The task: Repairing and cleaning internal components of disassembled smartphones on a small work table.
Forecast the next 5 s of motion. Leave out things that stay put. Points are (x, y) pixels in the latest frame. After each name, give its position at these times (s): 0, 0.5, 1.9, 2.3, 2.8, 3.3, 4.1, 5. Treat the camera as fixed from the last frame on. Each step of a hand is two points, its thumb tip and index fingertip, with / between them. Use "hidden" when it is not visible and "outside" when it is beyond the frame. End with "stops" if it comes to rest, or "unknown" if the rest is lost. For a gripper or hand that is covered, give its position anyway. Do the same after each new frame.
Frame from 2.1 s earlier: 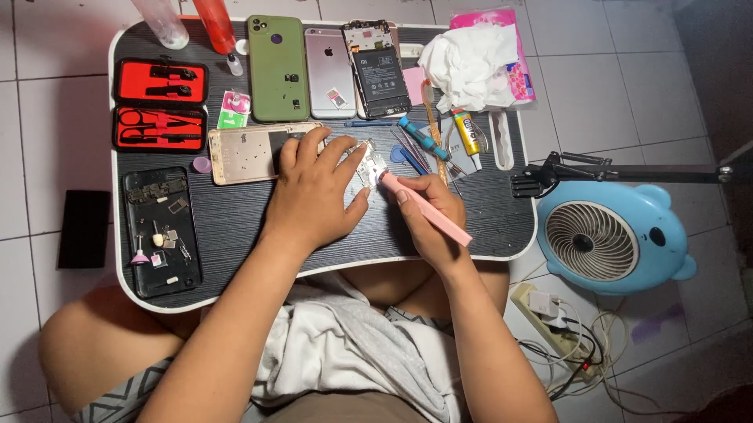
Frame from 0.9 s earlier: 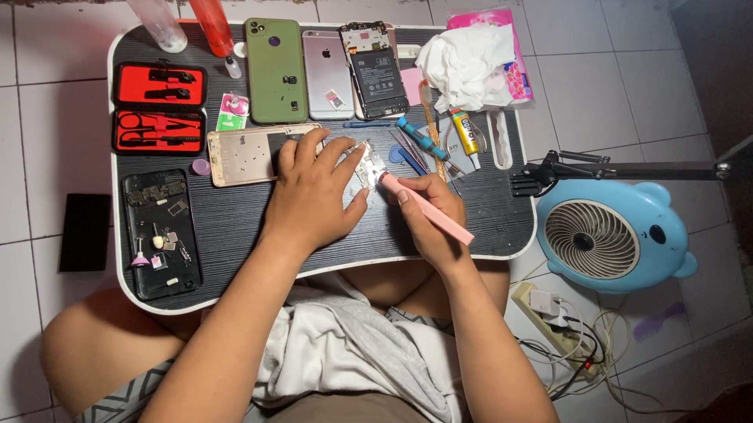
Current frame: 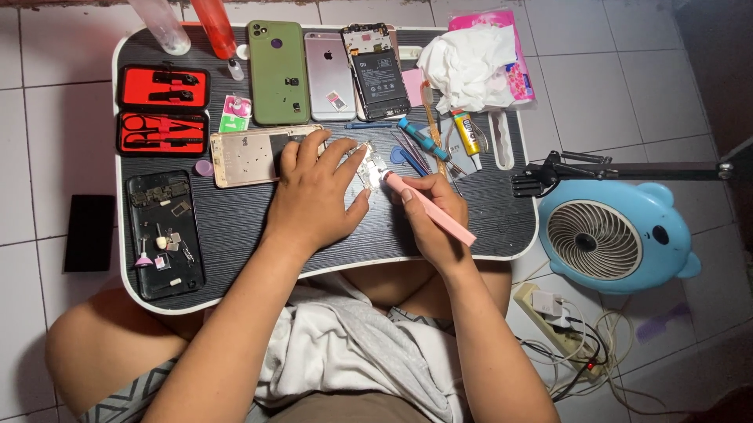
right hand: (404, 191)/(402, 183) (404, 193)/(401, 185) (501, 265)/(545, 230) (403, 193)/(402, 184) (402, 194)/(399, 185) (404, 193)/(402, 185) stops

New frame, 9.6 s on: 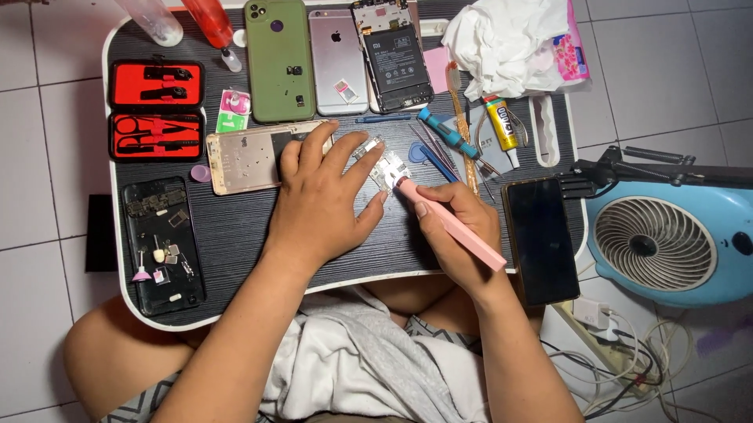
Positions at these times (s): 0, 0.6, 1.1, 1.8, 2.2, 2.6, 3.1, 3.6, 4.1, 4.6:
pink pen-shaped rotary tool: (452, 223) (451, 224) (451, 224) (465, 223) (473, 206) stops
right hand: (419, 209)/(417, 196) (419, 208)/(416, 196) (419, 209)/(417, 196) (417, 197)/(421, 183) (417, 183)/(420, 182) stops

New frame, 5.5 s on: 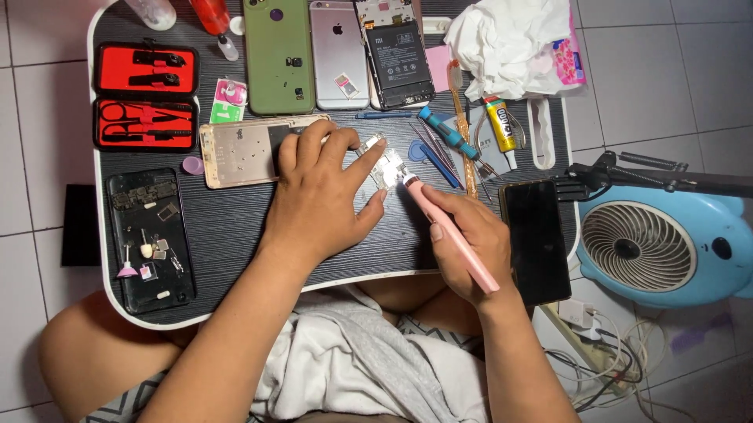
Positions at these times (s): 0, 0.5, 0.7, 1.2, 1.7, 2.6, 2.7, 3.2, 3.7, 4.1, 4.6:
pink pen-shaped rotary tool: (451, 234) (442, 232) (442, 232) (478, 227) (468, 233) (477, 222) (473, 224) (453, 227) (466, 209) (462, 210) (456, 211)
left hand: (379, 190)/(382, 147) (379, 189)/(382, 145) (379, 190)/(382, 145) (418, 232)/(418, 214) (458, 228)/(452, 253) (429, 226)/(414, 242) (396, 207)/(376, 215) (385, 192)/(383, 146) (460, 219)/(457, 194) (452, 200)/(450, 193) (439, 202)/(444, 198)
right hand: (436, 226)/(424, 193) (425, 224)/(424, 205) (425, 222)/(423, 204) (481, 214)/(464, 194) (481, 228)/(465, 205) (469, 207)/(464, 180) (457, 208)/(454, 184) (430, 211)/(426, 192) (505, 209)/(455, 168) (476, 224)/(452, 167) (452, 221)/(447, 167)

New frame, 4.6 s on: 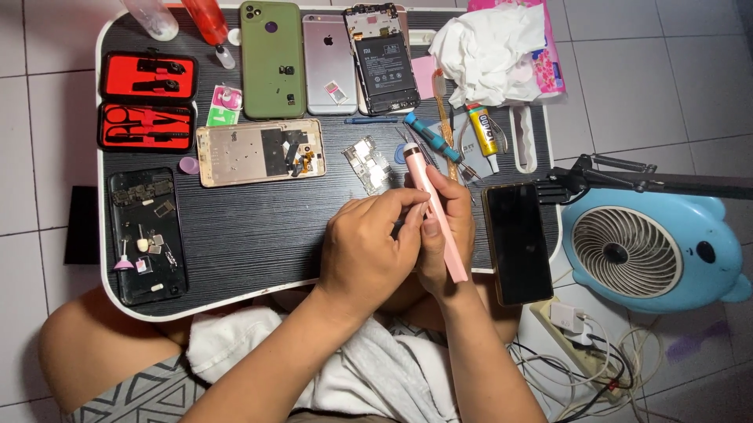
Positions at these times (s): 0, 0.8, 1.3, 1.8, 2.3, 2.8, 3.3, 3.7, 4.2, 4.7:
pink pen-shaped rotary tool: (435, 211) (437, 209) (438, 226) stops
left hand: (417, 201)/(422, 198) (414, 207)/(420, 203) (364, 193)/(365, 149) stops
right hand: (432, 220)/(430, 171) (438, 212)/(431, 167) (423, 227)/(415, 195) (420, 228)/(411, 200) (422, 227)/(413, 201) stops

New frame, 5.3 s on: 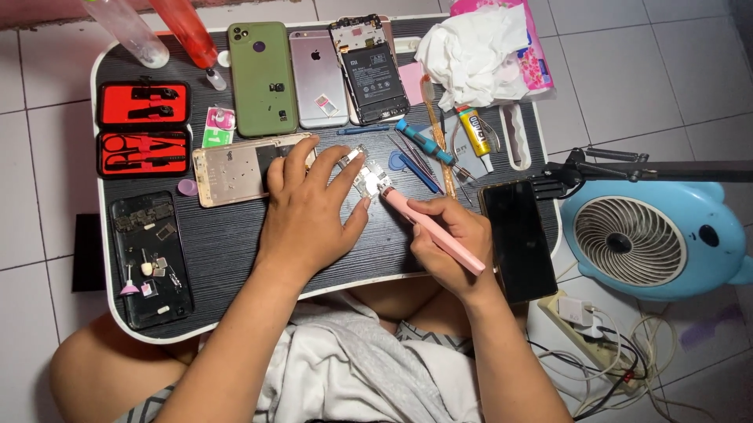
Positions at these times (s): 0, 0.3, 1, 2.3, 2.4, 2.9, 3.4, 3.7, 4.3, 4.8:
pink pen-shaped rotary tool: (433, 230) (433, 228) (439, 228) (443, 217) (438, 221) (433, 227) stops
right hand: (419, 230)/(411, 210) (420, 229)/(412, 209) (419, 224)/(418, 204) (443, 207)/(418, 193) (425, 214)/(417, 198) (417, 219)/(413, 207) (418, 220)/(414, 210) stops

